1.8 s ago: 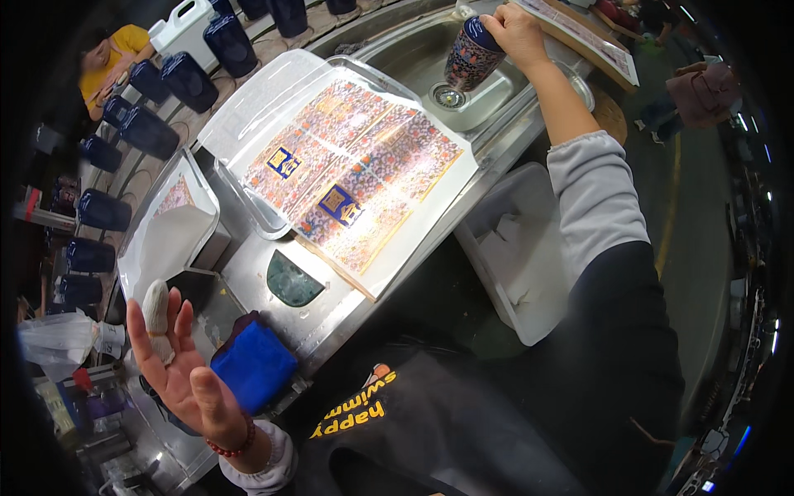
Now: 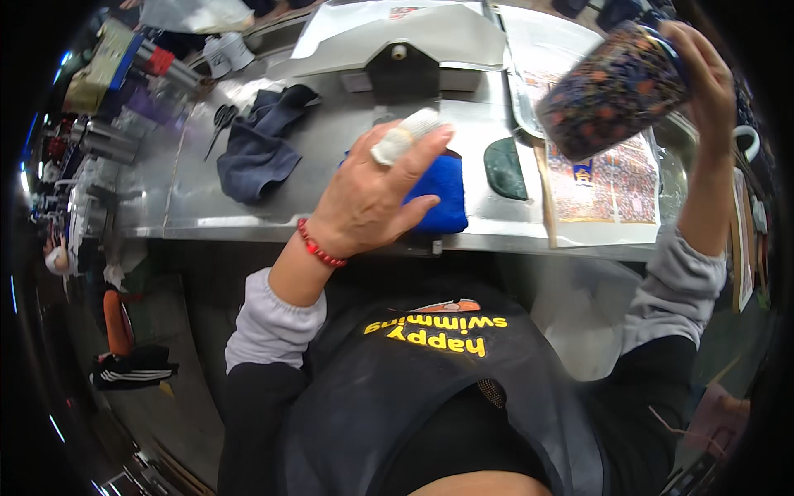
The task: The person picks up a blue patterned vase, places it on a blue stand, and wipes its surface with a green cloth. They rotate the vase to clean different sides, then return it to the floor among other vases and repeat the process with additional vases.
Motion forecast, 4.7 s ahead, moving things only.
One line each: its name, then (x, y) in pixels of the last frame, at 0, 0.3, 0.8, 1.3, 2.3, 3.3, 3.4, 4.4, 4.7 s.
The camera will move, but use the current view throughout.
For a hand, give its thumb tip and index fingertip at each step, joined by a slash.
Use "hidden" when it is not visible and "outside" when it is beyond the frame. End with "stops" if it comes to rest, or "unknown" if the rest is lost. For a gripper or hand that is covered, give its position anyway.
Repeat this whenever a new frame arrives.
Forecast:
blue patterned vase: (613, 91) (409, 145) (406, 127) (403, 129) stops
flat green scraper: (505, 170) (505, 170) (505, 170) (490, 168) (459, 145) (451, 150) stops
left hand: (426, 196)/(441, 132) (405, 212)/(382, 131) (413, 204)/(370, 124) (363, 100)/(380, 84) (388, 108)/(393, 79) (394, 111)/(387, 78) (395, 112)/(387, 78) (392, 86)/(390, 78) (401, 101)/(382, 76)
right hand: (687, 46)/(669, 32) (419, 37)/(416, 52) (432, 37)/(426, 42) (493, 184)/(490, 146) (413, 114)/(414, 108) stops

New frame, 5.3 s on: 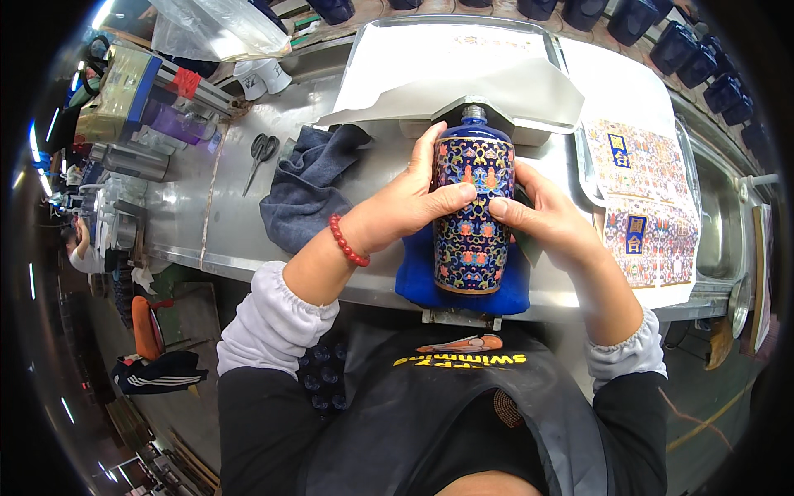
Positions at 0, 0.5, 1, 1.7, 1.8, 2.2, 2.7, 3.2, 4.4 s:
left hand: (473, 189)/(449, 129) (476, 193)/(446, 132) (461, 258)/(467, 199) (467, 261)/(468, 198) (470, 260)/(470, 197) (467, 261)/(466, 193) (461, 256)/(463, 204) (463, 245)/(462, 206) (462, 247)/(467, 200)

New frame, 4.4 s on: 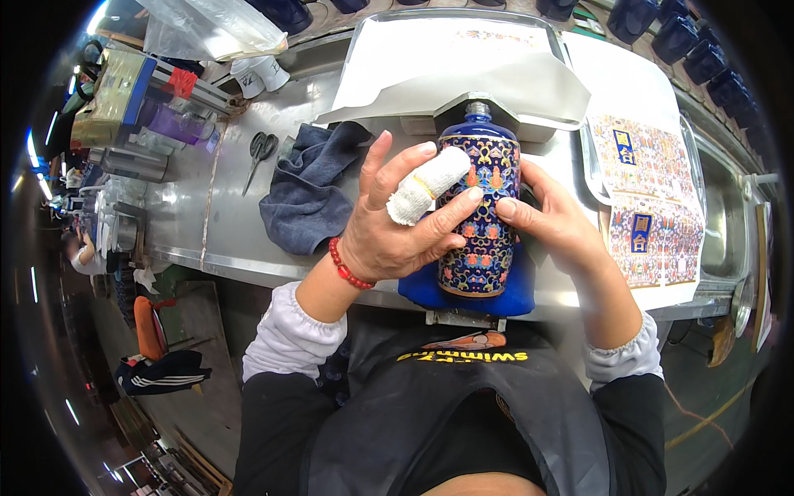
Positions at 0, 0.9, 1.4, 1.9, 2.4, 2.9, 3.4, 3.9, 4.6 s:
flat green scraper: hidden hidden (554, 241) (532, 247) (551, 234) (529, 232) hidden hidden hidden
left hand: (466, 249)/(471, 199) (477, 191)/(449, 124) (458, 206)/(464, 181) (463, 203)/(445, 150) (493, 231)/(438, 135) (471, 187)/(441, 126) (484, 189)/(448, 122) (478, 176)/(439, 117) (481, 277)/(482, 190)
right hand: (497, 202)/(490, 157) (499, 199)/(491, 157) (566, 230)/(559, 183) (545, 241)/(534, 202) (553, 226)/(550, 181) (509, 195)/(503, 153) (497, 195)/(495, 150) (506, 203)/(494, 153) (504, 203)/(500, 150)

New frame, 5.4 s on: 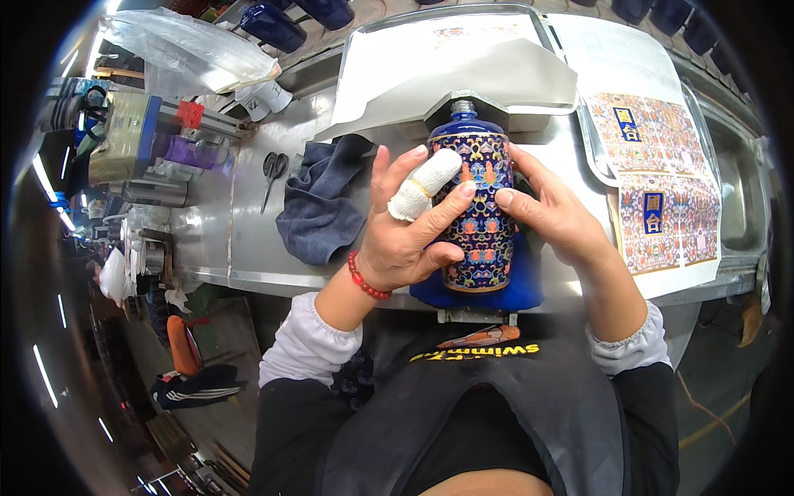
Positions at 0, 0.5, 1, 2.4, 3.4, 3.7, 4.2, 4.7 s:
flat green scraper: hidden hidden hidden (534, 206) (532, 204) (531, 203) (529, 200) (523, 185)
left hand: (466, 261)/(467, 189) (468, 192)/(438, 122) (478, 192)/(439, 120) (450, 205)/(477, 202) (456, 201)/(475, 196) (452, 201)/(476, 194) (435, 197)/(470, 188) (440, 194)/(457, 183)
right hand: (498, 192)/(494, 143) (497, 199)/(487, 148) (496, 201)/(489, 146) (549, 200)/(540, 169) (547, 201)/(537, 170) (546, 200)/(534, 169) (543, 198)/(531, 166) (536, 183)/(512, 154)

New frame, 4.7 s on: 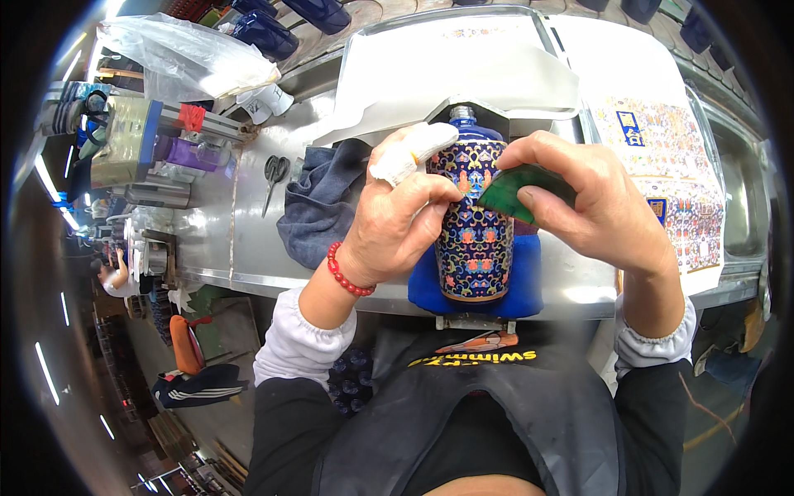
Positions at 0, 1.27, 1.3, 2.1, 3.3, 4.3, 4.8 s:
flat green scraper: (521, 195) (530, 181) (531, 180) (517, 173) (499, 160) (496, 160) (486, 162)
left hand: (438, 202)/(455, 192) (442, 213)/(450, 197) (442, 213)/(449, 198) (444, 212)/(448, 195) (449, 217)/(446, 195) (451, 206)/(446, 178) (450, 207)/(446, 179)
right hand: (535, 192)/(511, 163) (533, 180)/(507, 151) (534, 178)/(508, 150) (521, 170)/(495, 145) (502, 163)/(473, 139) (498, 164)/(467, 144) (495, 174)/(456, 154)

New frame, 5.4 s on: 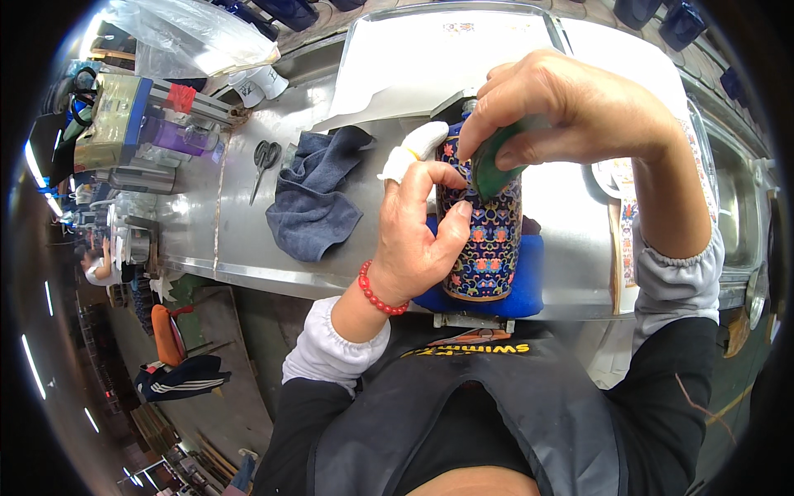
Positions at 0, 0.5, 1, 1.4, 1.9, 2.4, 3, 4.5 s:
flat green scraper: (499, 161) (492, 161) (483, 161) (478, 167) (470, 174) (473, 171) (486, 162) hidden
left hand: (458, 205)/(454, 178) (458, 210)/(453, 187) (454, 211)/(451, 184) (456, 214)/(451, 190) (457, 216)/(450, 180) (454, 215)/(448, 184) (470, 217)/(454, 181) (481, 209)/(455, 130)
right hand: (510, 172)/(469, 152) (506, 171)/(465, 153) (501, 166)/(458, 154) (496, 171)/(451, 166) (487, 176)/(446, 175) (489, 175)/(451, 171) (498, 167)/(454, 158) (515, 229)/(519, 173)

